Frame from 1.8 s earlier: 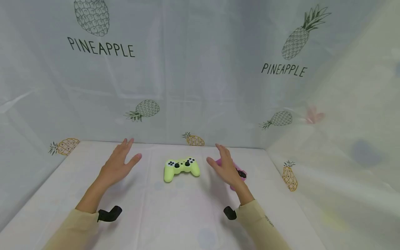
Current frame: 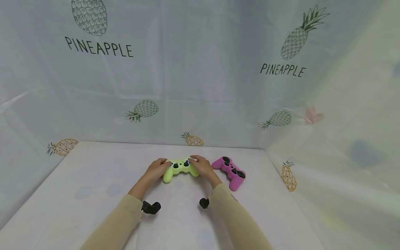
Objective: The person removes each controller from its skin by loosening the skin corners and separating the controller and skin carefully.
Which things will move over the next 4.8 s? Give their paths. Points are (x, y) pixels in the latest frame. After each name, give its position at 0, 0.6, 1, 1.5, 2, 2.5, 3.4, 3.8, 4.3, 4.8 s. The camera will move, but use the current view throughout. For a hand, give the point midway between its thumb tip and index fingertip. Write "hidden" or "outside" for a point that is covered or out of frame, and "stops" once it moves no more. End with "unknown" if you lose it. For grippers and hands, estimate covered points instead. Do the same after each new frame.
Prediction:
white game controller with lime green skin: (181, 167) (181, 168) (180, 168) (176, 171) (173, 172) (171, 175) (169, 182) (168, 183) (168, 186) (166, 188)
left hand: (167, 163) (167, 164) (168, 164) (165, 167) (162, 168) (160, 170) (158, 178) (158, 181) (158, 181) (158, 186)
right hand: (190, 159) (190, 160) (190, 161) (188, 165) (184, 168) (184, 171) (181, 179) (181, 183) (179, 188) (177, 193)

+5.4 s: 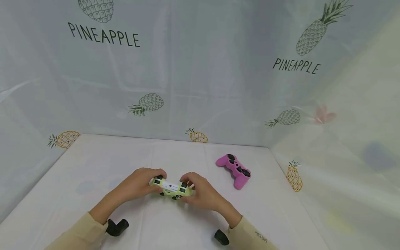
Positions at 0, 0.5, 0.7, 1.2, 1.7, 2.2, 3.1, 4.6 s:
white game controller with lime green skin: (171, 188) (170, 190) (171, 191) (171, 191) (171, 191) (171, 191) (173, 191) (178, 183)
left hand: (163, 188) (162, 191) (161, 192) (161, 193) (162, 192) (161, 194) (162, 193) (171, 183)
right hand: (180, 193) (178, 191) (178, 191) (182, 189) (180, 188) (180, 189) (181, 187) (195, 180)

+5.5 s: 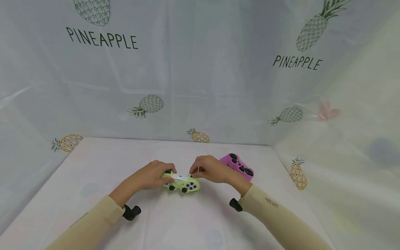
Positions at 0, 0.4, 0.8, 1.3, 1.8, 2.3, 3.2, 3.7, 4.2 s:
right hand: (192, 178) (191, 179) (191, 178) (191, 178) (194, 180) (198, 181) (199, 181) (201, 187) (203, 190)

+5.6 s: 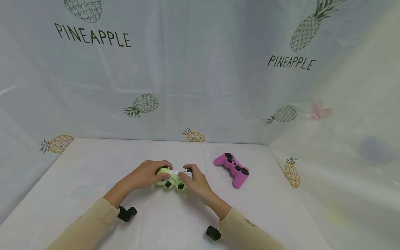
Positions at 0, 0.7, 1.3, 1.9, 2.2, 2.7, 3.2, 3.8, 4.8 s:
white game controller with lime green skin: (174, 178) (174, 182) (179, 187) (179, 188) (179, 188) (179, 192) stops
left hand: (170, 175) (169, 182) (173, 191) (173, 186) (174, 185) (173, 188) (174, 191) stops
right hand: (181, 172) (180, 178) (185, 183) (185, 185) (186, 187) (186, 191) (187, 194) stops

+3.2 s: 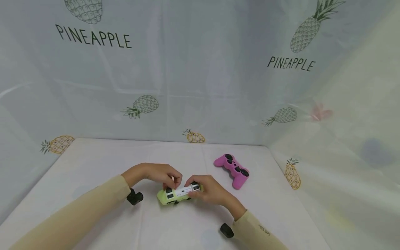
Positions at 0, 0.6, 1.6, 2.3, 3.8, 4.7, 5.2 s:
white game controller with lime green skin: (179, 194) (180, 195) (180, 195) (181, 193) (177, 183) stops
left hand: (174, 191) (174, 194) (173, 192) (174, 188) (161, 176) (170, 181) (168, 186)
right hand: (186, 195) (188, 197) (188, 195) (189, 195) (183, 183) stops

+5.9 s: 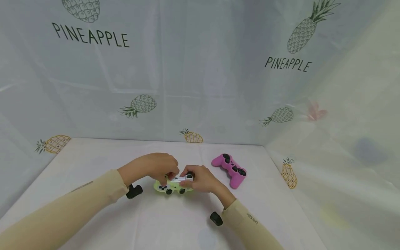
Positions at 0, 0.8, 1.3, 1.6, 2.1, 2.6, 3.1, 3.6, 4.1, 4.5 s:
left hand: (165, 184) (167, 184) (166, 185) (162, 185) (158, 184) (157, 183) (158, 184) (156, 185) (151, 191) (149, 194)

